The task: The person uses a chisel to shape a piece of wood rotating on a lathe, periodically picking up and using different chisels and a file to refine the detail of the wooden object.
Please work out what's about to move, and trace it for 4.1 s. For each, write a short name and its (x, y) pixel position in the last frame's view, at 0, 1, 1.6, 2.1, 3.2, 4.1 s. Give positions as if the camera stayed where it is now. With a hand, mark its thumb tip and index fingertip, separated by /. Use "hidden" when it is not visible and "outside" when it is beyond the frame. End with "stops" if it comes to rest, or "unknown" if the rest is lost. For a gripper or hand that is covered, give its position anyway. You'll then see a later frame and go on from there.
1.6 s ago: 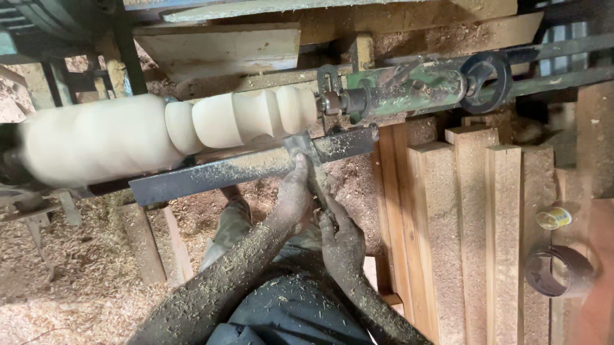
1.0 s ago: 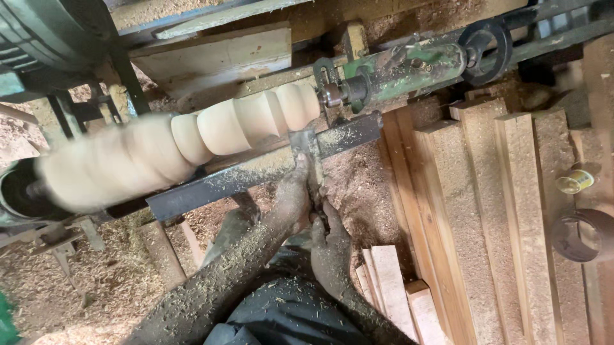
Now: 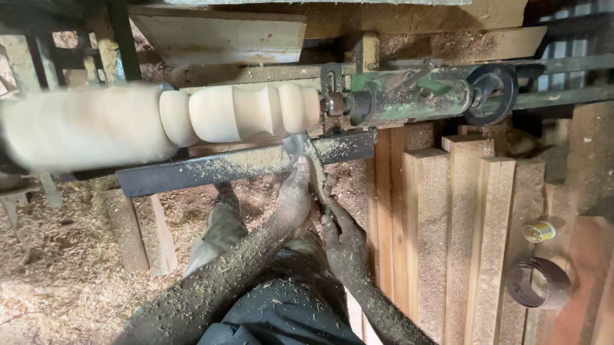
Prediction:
wide flat chisel: (316, 180) (281, 197) (247, 196) (252, 189) (240, 197) (251, 191)
left hand: (302, 160)/(323, 173) (266, 179)/(287, 186) (225, 179)/(257, 166) (234, 171)/(251, 173) (219, 177)/(244, 177) (232, 168)/(254, 176)
right hand: (325, 217)/(329, 196) (291, 234)/(298, 210) (257, 234)/(265, 210) (261, 231)/(268, 206) (242, 239)/(254, 215) (257, 231)/(264, 205)

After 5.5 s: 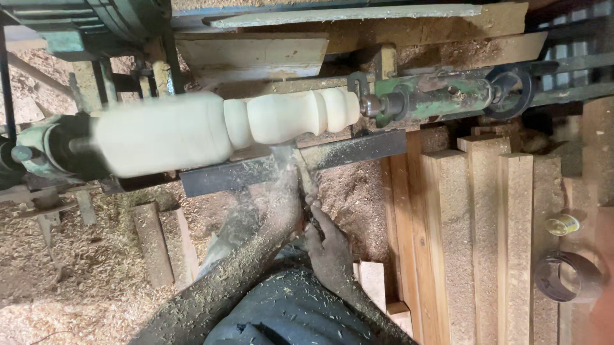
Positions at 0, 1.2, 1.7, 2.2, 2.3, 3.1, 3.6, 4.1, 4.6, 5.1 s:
wide flat chisel: (304, 188) (318, 180) (320, 180) (317, 183) (315, 183) (302, 191) (298, 191) (303, 187) (310, 181) (305, 181)
left hand: (289, 173)/(301, 180) (306, 164)/(320, 177) (308, 159)/(316, 165) (308, 163)/(314, 169) (306, 164)/(313, 171) (291, 176)/(305, 183) (287, 182)/(303, 190) (294, 179)/(308, 189) (301, 167)/(311, 171) (295, 173)/(306, 173)
right hand: (309, 228)/(314, 208) (329, 214)/(331, 197) (330, 214)/(332, 196) (325, 217)/(327, 197) (322, 218)/(325, 197) (306, 225)/(312, 205) (299, 227)/(307, 211) (307, 222)/(314, 202) (322, 215)/(324, 196) (315, 217)/(318, 198)

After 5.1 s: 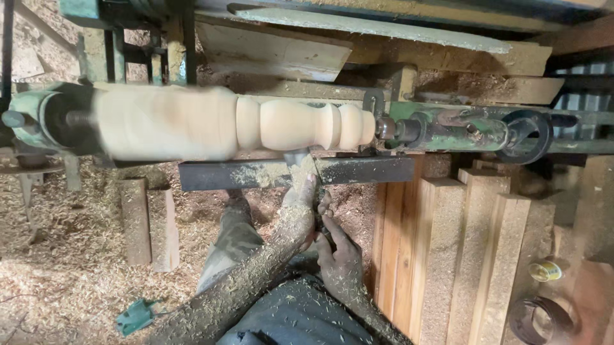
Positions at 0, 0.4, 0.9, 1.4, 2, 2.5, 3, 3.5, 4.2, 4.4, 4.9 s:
wide flat chisel: (316, 197) (302, 202) (236, 236) outside outside outside outside stops
long narrow dark chisel: hidden hidden hidden outside outside outside outside outside (335, 231) stops
left hand: (306, 185)/(316, 186) (303, 189)/(311, 190) (156, 295)/(174, 269) outside outside outside outside outside/(0, 307) (327, 199)/(343, 210) (326, 197)/(342, 210) (329, 193)/(341, 213)
right hand: (319, 236)/(325, 216) (295, 247)/(310, 224) (252, 294)/(254, 271) (2, 342)/outside outside outside outside outside/(98, 331) (337, 261)/(330, 267) (336, 265)/(329, 272) (326, 265)/(314, 270)

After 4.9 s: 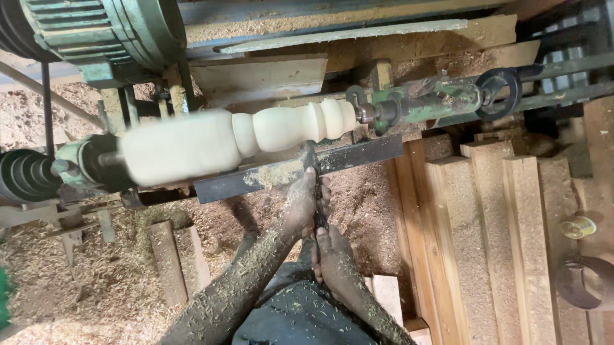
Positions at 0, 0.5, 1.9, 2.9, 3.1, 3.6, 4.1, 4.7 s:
long narrow dark chisel: (317, 196) (320, 198) (390, 181) (321, 232) (242, 250) outside outside outside
left hand: (311, 170)/(325, 185) (320, 172)/(333, 189) (373, 155)/(386, 161) (247, 222)/(275, 215) (189, 271)/(214, 255) outside outside outside
right hand: (321, 229)/(313, 238) (317, 235)/(314, 227) (411, 204)/(407, 190) (357, 261)/(350, 228) (274, 281)/(264, 246) (63, 340)/(47, 325) (41, 280)/(39, 264) (24, 312)/(30, 291)

